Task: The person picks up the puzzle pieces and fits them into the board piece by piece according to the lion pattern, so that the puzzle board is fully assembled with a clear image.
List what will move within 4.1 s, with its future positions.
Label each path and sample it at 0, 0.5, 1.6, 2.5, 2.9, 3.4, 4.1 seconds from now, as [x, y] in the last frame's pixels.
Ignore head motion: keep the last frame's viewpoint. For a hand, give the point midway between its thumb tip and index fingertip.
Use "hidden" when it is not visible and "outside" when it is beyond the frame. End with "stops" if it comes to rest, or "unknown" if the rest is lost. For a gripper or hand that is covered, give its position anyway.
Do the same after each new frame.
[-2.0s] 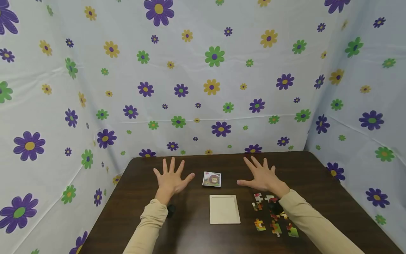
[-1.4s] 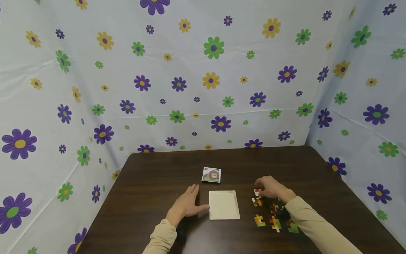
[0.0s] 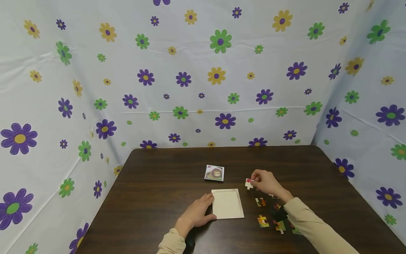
white puzzle piece with pink mark: [249, 183] [227, 187] [216, 195] stops
right hand: [253, 184] [229, 188] [218, 194] [218, 197] [219, 198] [221, 193] [262, 192]

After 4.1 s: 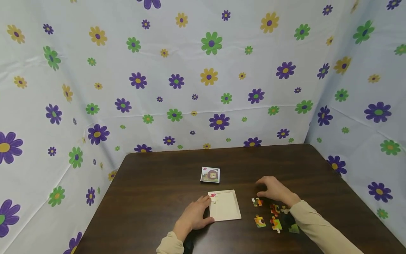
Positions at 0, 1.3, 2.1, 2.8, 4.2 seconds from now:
white puzzle piece with mane top: hidden [265, 189] [246, 182] [227, 187] [220, 195]
right hand: [257, 191] [267, 189] [248, 182] [228, 188] [221, 196]

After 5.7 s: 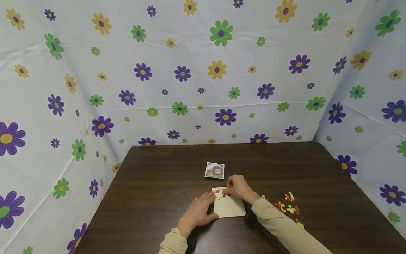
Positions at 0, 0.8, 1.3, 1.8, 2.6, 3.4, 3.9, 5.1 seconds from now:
corner puzzle piece with mane and dark foliage: [289, 196] [289, 196] [289, 196] [289, 196] [290, 196] [286, 190] [266, 181] [236, 192]
right hand: [226, 193] [225, 193] [239, 186] [264, 185] [293, 197] [290, 189] [268, 179] [235, 189]

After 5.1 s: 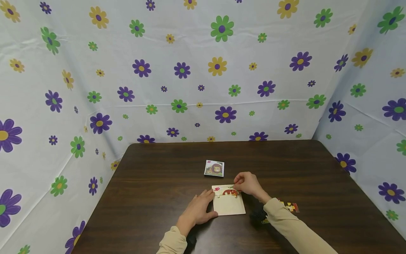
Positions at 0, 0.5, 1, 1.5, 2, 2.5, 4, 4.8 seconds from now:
green, white and orange puzzle piece: [263, 198] [263, 198] [263, 198] [263, 198] [263, 198] [262, 197] [221, 198] [219, 199]
right hand: [235, 187] [234, 187] [235, 189] [235, 190] [251, 178] [264, 199] [224, 197] [222, 198]

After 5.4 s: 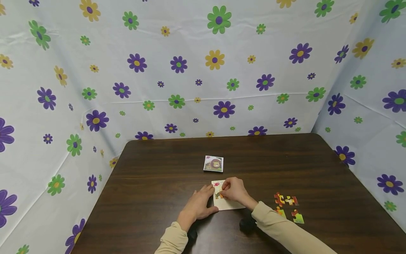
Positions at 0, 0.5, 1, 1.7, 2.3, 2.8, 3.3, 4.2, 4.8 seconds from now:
red and yellow lion face puzzle piece: [279, 199] [279, 199] [279, 199] [279, 199] [279, 199] [278, 198] [279, 194] [277, 187] [248, 180]
right hand: [222, 194] [222, 194] [222, 194] [222, 193] [265, 196] [279, 201] [278, 197] [276, 188] [247, 181]

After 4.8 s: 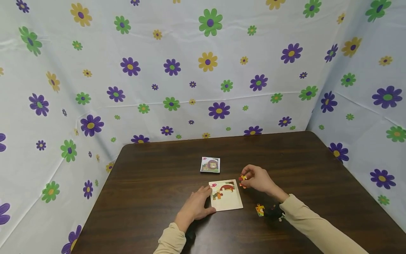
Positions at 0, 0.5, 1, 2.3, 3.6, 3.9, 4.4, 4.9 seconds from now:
red and yellow lion face puzzle piece: [244, 180] [227, 192] [225, 193] stops
right hand: [243, 181] [229, 193] [226, 194] [225, 195] [248, 189] [271, 192] [292, 202] [288, 196]

